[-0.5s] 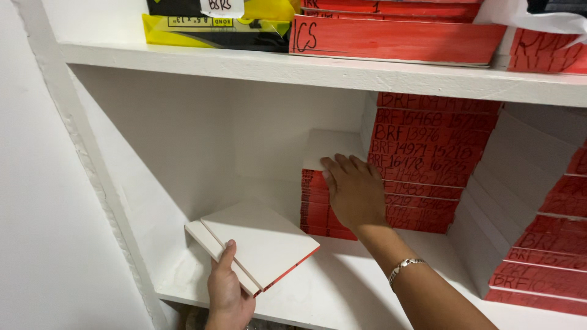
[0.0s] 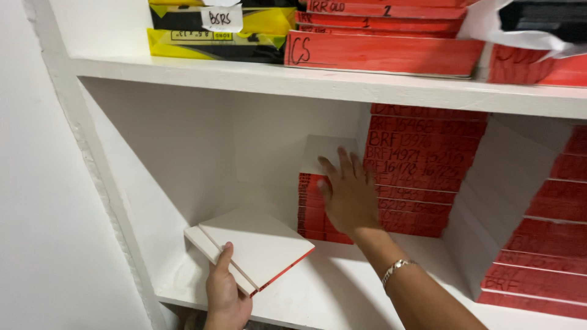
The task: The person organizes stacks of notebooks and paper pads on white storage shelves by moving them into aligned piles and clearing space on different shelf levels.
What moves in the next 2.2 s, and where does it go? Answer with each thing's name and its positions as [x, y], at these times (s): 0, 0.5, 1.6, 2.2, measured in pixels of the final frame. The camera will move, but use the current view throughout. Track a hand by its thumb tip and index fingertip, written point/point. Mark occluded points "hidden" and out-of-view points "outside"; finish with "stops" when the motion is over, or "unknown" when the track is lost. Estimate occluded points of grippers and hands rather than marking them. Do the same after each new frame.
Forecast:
white paper pad with red edge: [256, 244] [268, 249] [273, 191] [325, 163]
white paper pad with red edge: [216, 254] [224, 254] [250, 254] [251, 250]
left hand: [230, 250]/[227, 244] [236, 256]/[237, 250] [233, 256]/[228, 243] [235, 254]/[231, 244]
right hand: [322, 185]/[322, 164] [297, 259]/[297, 262] [310, 192]/[302, 176] [346, 187]/[363, 175]

